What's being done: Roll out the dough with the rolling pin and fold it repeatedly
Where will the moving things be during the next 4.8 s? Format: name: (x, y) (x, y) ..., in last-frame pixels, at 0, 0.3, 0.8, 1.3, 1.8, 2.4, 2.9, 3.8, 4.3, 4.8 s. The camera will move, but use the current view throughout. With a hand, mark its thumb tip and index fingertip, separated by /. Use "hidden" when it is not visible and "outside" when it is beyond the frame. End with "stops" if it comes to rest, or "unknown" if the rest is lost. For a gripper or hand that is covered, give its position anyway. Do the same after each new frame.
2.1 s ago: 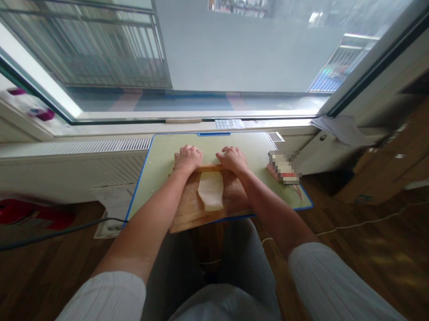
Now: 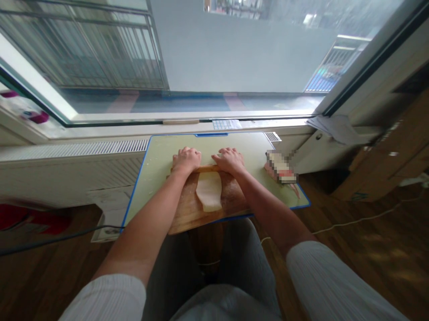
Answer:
wooden rolling pin: (208, 169) (209, 173) (210, 180) (210, 177) (208, 170) (209, 177) (211, 187) (218, 165) (217, 169) (217, 169)
left hand: (198, 153)/(197, 154) (200, 159)/(198, 159) (202, 173)/(199, 169) (202, 169)/(199, 165) (202, 157)/(200, 156) (204, 168)/(201, 163) (201, 185)/(201, 173) (215, 210)/(214, 195) (215, 200)/(216, 196) (212, 197)/(210, 194)
right hand: (214, 156)/(219, 154) (216, 161)/(220, 157) (217, 175)/(222, 169) (215, 168)/(220, 166) (213, 158)/(219, 153) (216, 170)/(220, 168) (223, 197)/(224, 182) (231, 180)/(233, 176) stops

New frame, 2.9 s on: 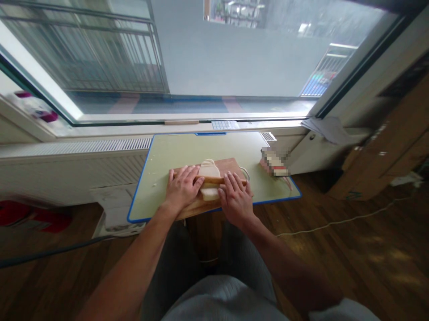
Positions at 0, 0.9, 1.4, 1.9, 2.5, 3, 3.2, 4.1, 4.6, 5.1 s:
wooden rolling pin: (210, 180) (217, 160) (215, 164) (215, 164) (216, 162) (223, 154) (226, 151) (240, 155) (220, 173) (206, 188)
flattened piece of dough: (209, 177) (211, 179) (214, 179) (214, 177) (212, 173) (212, 162) (211, 156) (205, 182) stops
left hand: (201, 177)/(200, 167) (214, 200)/(213, 187) (214, 190)/(214, 188) (211, 188)/(209, 186) (209, 168)/(205, 168) (206, 151)/(202, 152) (204, 140)/(199, 143) (211, 159)/(207, 159) (194, 160)/(195, 157) (191, 185)/(192, 188)
right hand: (221, 188)/(222, 175) (229, 173)/(230, 170) (228, 175)/(230, 173) (228, 174)/(230, 173) (229, 174)/(230, 172) (232, 171)/(235, 167) (235, 170)/(237, 166) (247, 177)/(248, 174) (238, 188)/(239, 182) (222, 183)/(221, 180)

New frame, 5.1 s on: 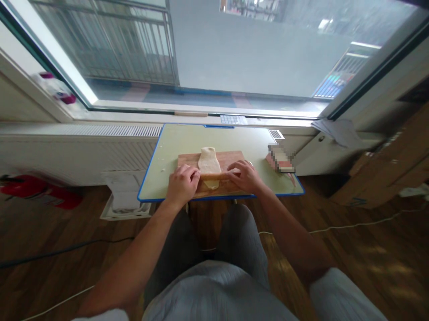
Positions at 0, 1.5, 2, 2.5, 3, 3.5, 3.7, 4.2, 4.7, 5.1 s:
wooden rolling pin: (212, 177) (212, 190) (212, 184) (212, 178) (213, 182) (213, 182) (213, 181) (212, 178) (211, 170) (213, 179)
left hand: (198, 172)/(199, 176) (202, 196)/(202, 180) (201, 183)/(201, 172) (201, 171)/(202, 163) (201, 180)/(201, 169) (201, 179)/(200, 167) (201, 177)/(199, 166) (200, 171)/(199, 161) (199, 158)/(198, 151) (202, 177)/(199, 164)
right hand: (227, 173)/(227, 171) (233, 191)/(233, 177) (230, 183)/(230, 172) (227, 171)/(228, 164) (227, 180)/(229, 169) (227, 180)/(230, 169) (226, 178)/(230, 168) (225, 174)/(229, 164) (223, 160)/(225, 156) (226, 180)/(231, 167)

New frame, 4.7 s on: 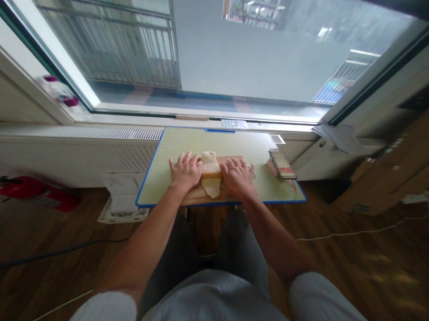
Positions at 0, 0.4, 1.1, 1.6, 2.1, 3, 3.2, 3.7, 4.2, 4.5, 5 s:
wooden rolling pin: (212, 175) (214, 184) (213, 180) (211, 171) (212, 173) (211, 167) (211, 171) (210, 167) (212, 180) (210, 170) (212, 179)
left hand: (200, 163)/(198, 156) (202, 182)/(199, 169) (202, 178)/(199, 165) (201, 160)/(198, 153) (202, 164)/(198, 156) (202, 155)/(197, 149) (202, 163)/(198, 156) (202, 156)/(198, 150) (202, 184)/(196, 168) (202, 161)/(197, 153) (202, 186)/(199, 169)
right hand: (224, 165)/(225, 161) (227, 185)/(232, 172) (225, 181)/(230, 169) (222, 161)/(228, 155) (222, 167)/(228, 159) (220, 157)/(226, 153) (220, 165)/(227, 159) (217, 159)/(224, 155) (221, 187)/(230, 171) (216, 163)/(225, 156) (221, 185)/(229, 171)

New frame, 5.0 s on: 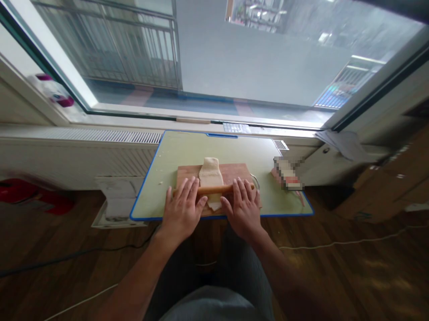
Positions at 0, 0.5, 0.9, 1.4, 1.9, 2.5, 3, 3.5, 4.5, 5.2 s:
wooden rolling pin: (214, 189) (213, 180) (214, 193) (212, 187) (211, 189) (212, 190) (211, 201) (212, 195) (210, 192) (210, 190)
left hand: (204, 197)/(200, 178) (204, 179)/(204, 170) (196, 195)/(200, 188) (204, 166)/(199, 162) (206, 164)/(195, 155) (210, 166)/(200, 157) (202, 183)/(196, 170) (207, 172)/(199, 163) (202, 171)/(194, 161) (200, 173)/(194, 162)
right hand: (224, 197)/(232, 180) (219, 175)/(227, 166) (229, 199)/(229, 193) (226, 177)/(228, 169) (226, 178)/(233, 167) (223, 182)/(232, 169) (225, 197)/(231, 183) (226, 185)/(234, 173) (221, 177)/(228, 165) (219, 174)/(224, 163)

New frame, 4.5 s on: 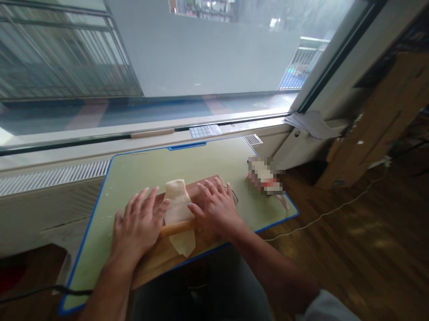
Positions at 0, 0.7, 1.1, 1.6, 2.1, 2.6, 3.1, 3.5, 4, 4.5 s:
wooden rolling pin: (180, 226) (178, 226) (179, 224) (184, 230) (182, 216) (182, 219) (182, 204) (182, 215) (182, 213) (181, 205)
left hand: (164, 203)/(155, 189) (162, 207)/(156, 191) (165, 204)/(159, 195) (167, 214)/(161, 199) (160, 195)/(156, 197) (159, 207)/(159, 202) (158, 183)/(159, 185) (164, 205)/(162, 198) (163, 201)/(162, 195) (162, 187)/(160, 186)
right hand: (189, 204)/(197, 184) (186, 202)/(192, 184) (187, 200)/(195, 183) (193, 206)/(202, 189) (189, 188)/(199, 184) (189, 198)/(198, 187) (184, 177)/(195, 172) (186, 196)/(196, 183) (186, 191)/(194, 180) (181, 177)/(192, 169)

